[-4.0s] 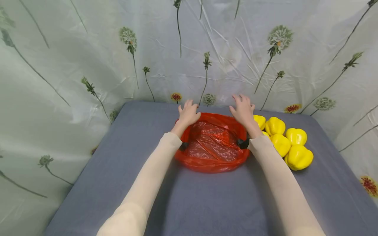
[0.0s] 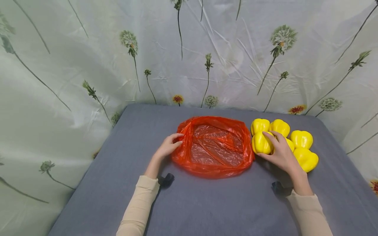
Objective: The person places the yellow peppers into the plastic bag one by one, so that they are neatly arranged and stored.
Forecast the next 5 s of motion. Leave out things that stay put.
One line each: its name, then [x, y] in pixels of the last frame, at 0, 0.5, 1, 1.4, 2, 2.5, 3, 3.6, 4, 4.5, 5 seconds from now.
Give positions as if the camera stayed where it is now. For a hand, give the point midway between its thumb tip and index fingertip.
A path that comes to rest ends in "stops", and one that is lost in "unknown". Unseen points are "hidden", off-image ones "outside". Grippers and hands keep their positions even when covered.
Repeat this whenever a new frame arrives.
yellow bell pepper: [262, 144] [259, 141] [249, 136] [237, 134] [222, 132] [213, 131] [205, 129] [202, 128] stops
right hand: [260, 145] [258, 143] [248, 139] [235, 137] [218, 134] [209, 132] [201, 129] [197, 128] [196, 129] [201, 131] [213, 134]

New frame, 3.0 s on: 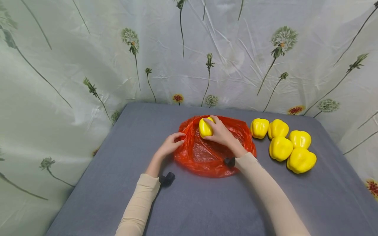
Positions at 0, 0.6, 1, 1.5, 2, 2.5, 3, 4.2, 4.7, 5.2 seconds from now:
right hand: [202, 129] [198, 127] [197, 128] [202, 130] [214, 133] [230, 134] [249, 135] [278, 142] [276, 146] [278, 148]

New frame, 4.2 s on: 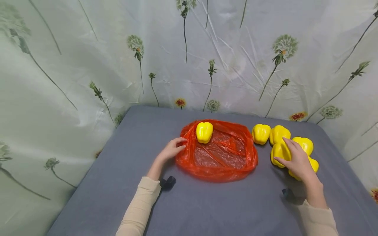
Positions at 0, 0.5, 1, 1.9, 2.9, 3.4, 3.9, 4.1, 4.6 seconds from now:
yellow bell pepper: [281, 155] [281, 155] [281, 154] [281, 154] [273, 150] [267, 147] [256, 143] [252, 141] [239, 138]
right hand: [278, 147] [277, 152] [279, 154] [281, 155] [274, 150] [266, 148] [256, 145] [251, 143] [238, 139]

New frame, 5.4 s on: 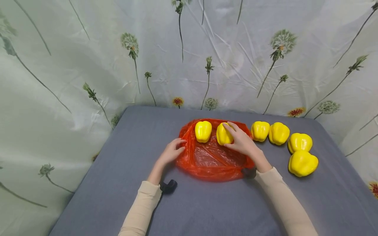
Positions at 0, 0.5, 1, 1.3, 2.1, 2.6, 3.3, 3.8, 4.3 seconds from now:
right hand: [223, 135] [218, 134] [217, 133] [221, 133] [245, 131] [257, 129] [261, 129] [260, 130] [259, 132]

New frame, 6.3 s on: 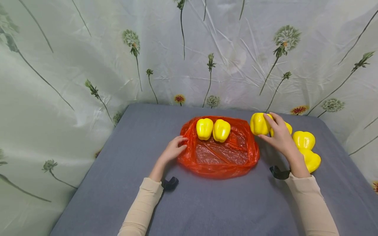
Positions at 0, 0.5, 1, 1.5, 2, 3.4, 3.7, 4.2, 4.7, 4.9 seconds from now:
yellow bell pepper: [260, 124] [252, 130] [241, 136] [239, 136] stops
right hand: [261, 126] [253, 131] [242, 139] [238, 137] [237, 135] [249, 135] [257, 134] [272, 132] [279, 130] [280, 130]

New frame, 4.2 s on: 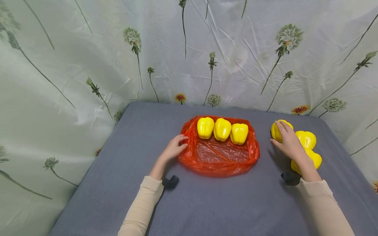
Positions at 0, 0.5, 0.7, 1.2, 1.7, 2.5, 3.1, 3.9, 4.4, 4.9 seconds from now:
yellow bell pepper: [282, 130] [281, 131] [281, 131] [281, 131] [280, 131] [277, 130] [272, 132] [259, 137] [244, 141] [229, 144]
right hand: [274, 131] [280, 130] [281, 130] [282, 130] [278, 132] [276, 131] [271, 133] [257, 140] [242, 145] [227, 149]

